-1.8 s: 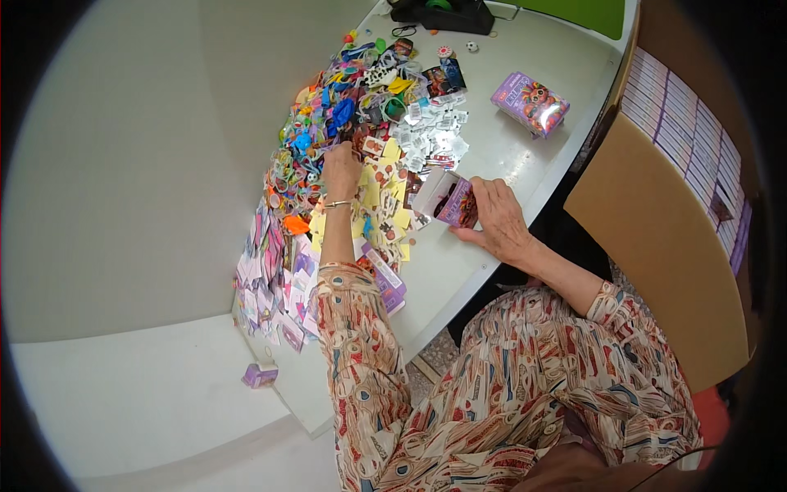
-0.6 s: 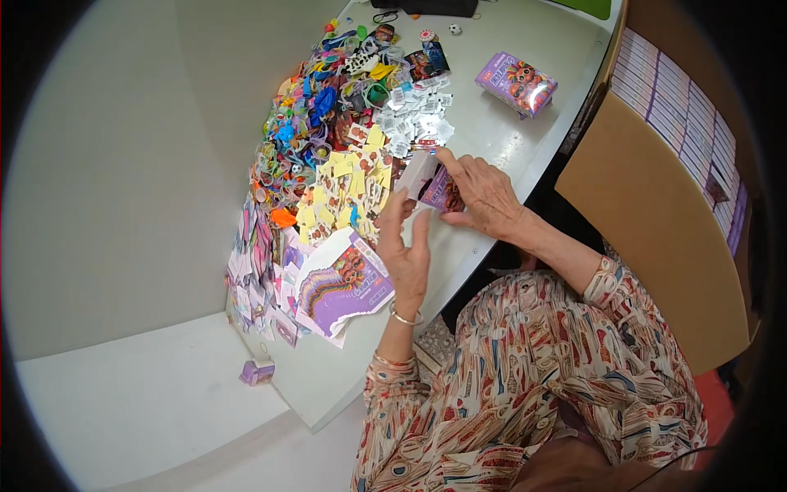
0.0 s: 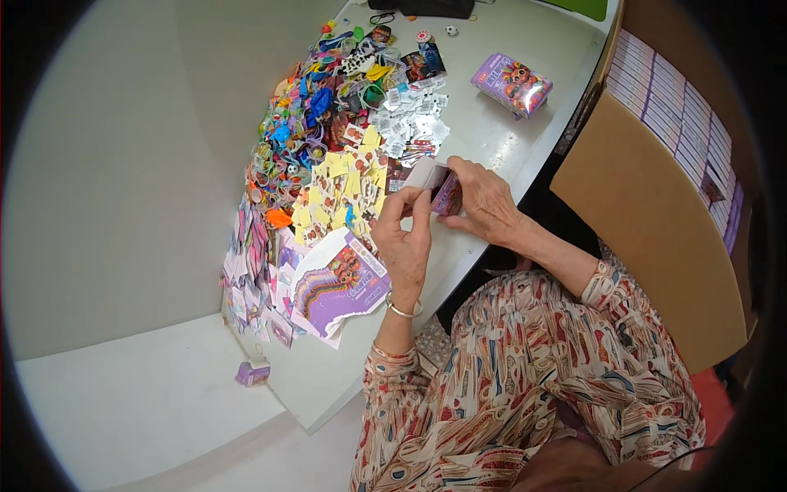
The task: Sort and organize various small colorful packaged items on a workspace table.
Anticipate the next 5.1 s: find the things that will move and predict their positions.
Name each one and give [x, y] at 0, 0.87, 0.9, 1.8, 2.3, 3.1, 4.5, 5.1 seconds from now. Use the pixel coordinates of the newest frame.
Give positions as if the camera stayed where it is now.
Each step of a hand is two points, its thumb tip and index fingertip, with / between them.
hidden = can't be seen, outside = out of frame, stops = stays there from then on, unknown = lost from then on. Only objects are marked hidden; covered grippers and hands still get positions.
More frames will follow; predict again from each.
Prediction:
left hand: [426, 200]/[420, 191] [429, 193]/[426, 188] [430, 194]/[428, 188] [441, 190]/[437, 184] [425, 210]/[423, 197] [434, 213]/[426, 193] [436, 196]/[429, 177] [428, 203]/[423, 173]

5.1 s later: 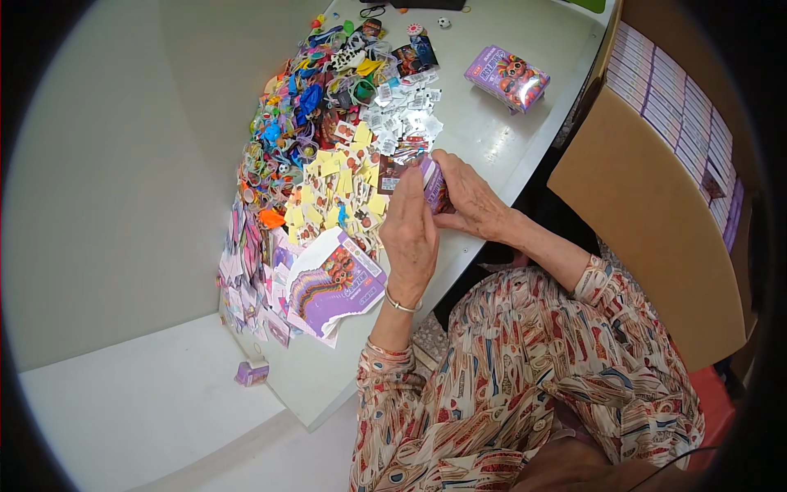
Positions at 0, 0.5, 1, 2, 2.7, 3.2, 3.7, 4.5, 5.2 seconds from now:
purple cartoon-printed box: [435, 186] [438, 187] [429, 173] [506, 69] stops
purple cartoon-printed folding carton: [352, 271] [352, 271] [352, 271] [352, 271] [349, 274] [353, 264] [398, 218] [438, 233] [451, 244]
left hand: [421, 202]/[415, 171] [427, 210]/[422, 173] [416, 200]/[399, 171] [378, 274]/[325, 256] [371, 271]/[333, 262] [335, 278]/[314, 269] [373, 236]/[368, 229] [416, 245]/[408, 219] [441, 265]/[426, 216]
right hand: [434, 219]/[433, 151] [438, 214]/[427, 152] [435, 205]/[428, 138] [437, 157]/[432, 93] [368, 272]/[373, 256] [365, 248]/[372, 252] [394, 251]/[402, 171] [439, 264]/[421, 224] [457, 273]/[437, 241]

